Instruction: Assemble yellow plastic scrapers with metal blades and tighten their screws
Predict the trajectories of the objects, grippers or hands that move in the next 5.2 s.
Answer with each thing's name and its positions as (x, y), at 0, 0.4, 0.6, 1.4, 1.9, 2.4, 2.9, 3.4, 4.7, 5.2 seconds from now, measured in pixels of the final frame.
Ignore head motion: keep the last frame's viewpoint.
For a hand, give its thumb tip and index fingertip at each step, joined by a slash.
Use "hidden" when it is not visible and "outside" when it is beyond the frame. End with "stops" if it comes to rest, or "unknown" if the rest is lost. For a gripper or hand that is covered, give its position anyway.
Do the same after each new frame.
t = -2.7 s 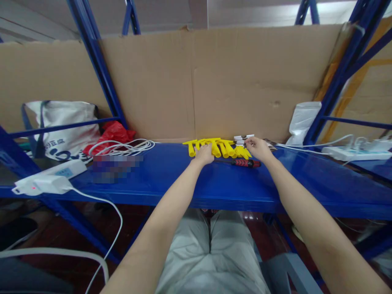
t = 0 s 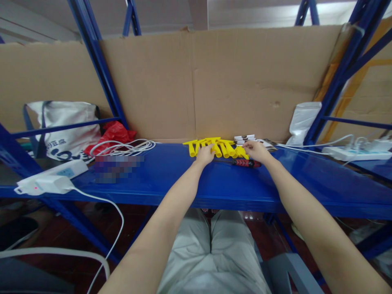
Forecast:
yellow plastic scraper handle: (209, 145) (210, 145) (212, 144) (227, 139) (239, 140) (238, 140) (230, 143) (224, 148) (214, 157) (213, 157)
left hand: (213, 151)/(214, 144) (209, 146)/(212, 141) (208, 145)/(211, 138) (214, 144)/(218, 136) (224, 150)/(229, 141) (224, 144)/(230, 140) (228, 154)/(228, 148) (225, 152)/(224, 147) (225, 157)/(222, 154) (226, 157)/(222, 154)
right hand: (245, 148)/(241, 148) (245, 148)/(241, 148) (245, 148)/(241, 148) (246, 144)/(243, 136) (251, 139)/(253, 131) (257, 134)/(254, 130) (245, 136)/(243, 129) (238, 142)/(234, 140) (260, 149)/(268, 150) (260, 150)/(269, 152)

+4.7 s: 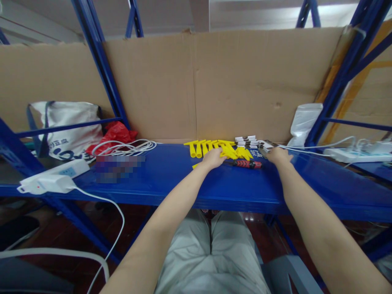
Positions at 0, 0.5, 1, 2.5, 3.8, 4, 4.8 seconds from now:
metal scraper blade: hidden hidden (267, 146) (231, 147) (240, 157) (241, 158) (241, 155)
left hand: (226, 157)/(223, 155) (226, 158)/(223, 155) (226, 157)/(224, 156) (225, 155)/(230, 147) (231, 159)/(238, 153) (232, 159)/(239, 154) (232, 158)/(238, 150)
right hand: (261, 150)/(269, 151) (261, 151)/(270, 153) (267, 147)/(268, 147) (235, 153)/(236, 155) (238, 149)/(238, 152) (238, 148)/(238, 152) (245, 147)/(245, 152)

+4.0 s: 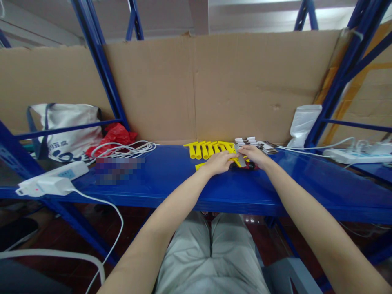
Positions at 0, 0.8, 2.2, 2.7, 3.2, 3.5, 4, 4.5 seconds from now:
small yellow plastic clamp plate: hidden hidden hidden hidden (246, 152) (254, 146) (249, 144) (248, 141)
right hand: (238, 150)/(238, 153) (245, 148)/(245, 153) (242, 156)/(239, 154) (245, 156)/(244, 155) (249, 156)/(248, 157) (252, 146)/(252, 147) (252, 141)/(248, 143) (246, 141)/(248, 143)

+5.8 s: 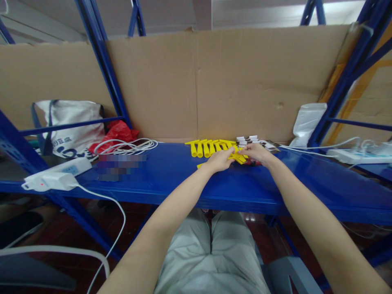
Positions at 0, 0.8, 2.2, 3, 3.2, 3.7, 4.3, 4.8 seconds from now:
left hand: (233, 160)/(234, 153) (233, 157)/(233, 154) (233, 159)/(236, 155) (234, 160)/(237, 155) (234, 159)/(237, 155) (235, 161)/(238, 157) (236, 162)/(241, 159) (235, 159)/(238, 155)
right hand: (235, 152)/(243, 154) (240, 148)/(243, 151) (262, 149)/(258, 149) (261, 155)/(259, 155) (262, 154)/(261, 153) (249, 146)/(248, 148) (238, 150)/(239, 152) (240, 148)/(239, 147)

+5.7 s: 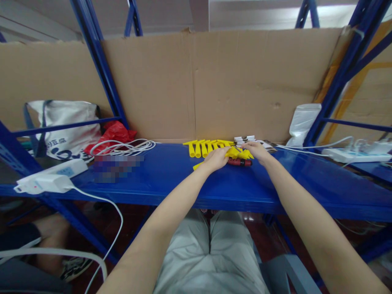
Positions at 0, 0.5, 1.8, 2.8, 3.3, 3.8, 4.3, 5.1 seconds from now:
yellow plastic scraper handle: (216, 158) (208, 151) (213, 164) (213, 164) (214, 166) (213, 165) (213, 164) (211, 163)
small yellow plastic clamp plate: (233, 152) (214, 132) (223, 146) (223, 146) (225, 147) (225, 147) (222, 145) (218, 145)
red and black screwdriver: (236, 163) (236, 163) (236, 163) (236, 163) (236, 163) (236, 163) (235, 161) (236, 150)
small metal screw: hidden hidden hidden (244, 147) (231, 149) (231, 149) hidden hidden
left hand: (227, 156)/(231, 147) (217, 140)/(217, 141) (225, 152)/(225, 151) (226, 153)/(225, 151) (228, 156)/(228, 154) (228, 155)/(227, 153) (225, 153)/(224, 151) (220, 151)/(219, 150)
right hand: (243, 146)/(240, 149) (260, 154)/(257, 155) (257, 156)/(255, 157) (242, 149)/(243, 147) (231, 153)/(234, 150) (230, 151)/(234, 149) (234, 162)/(238, 161) (240, 143)/(246, 148)

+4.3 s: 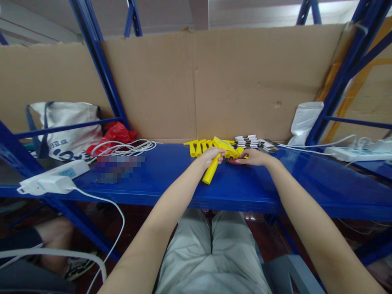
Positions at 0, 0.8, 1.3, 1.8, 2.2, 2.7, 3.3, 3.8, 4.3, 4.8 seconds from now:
small yellow plastic clamp plate: (223, 145) (219, 145) (216, 146) stops
red and black screwdriver: (236, 161) (238, 149) (253, 139) (254, 137) (254, 137) (254, 137) (254, 137) (253, 136) (249, 138) (248, 139)
right hand: (235, 161)/(239, 161) (241, 143)/(247, 148) (267, 122)/(265, 128) (268, 121)/(268, 130) (268, 122)/(268, 130) (267, 121)/(268, 130) (268, 121)/(269, 129) (268, 121)/(268, 129) (260, 124)/(263, 128) (258, 127)/(261, 128)

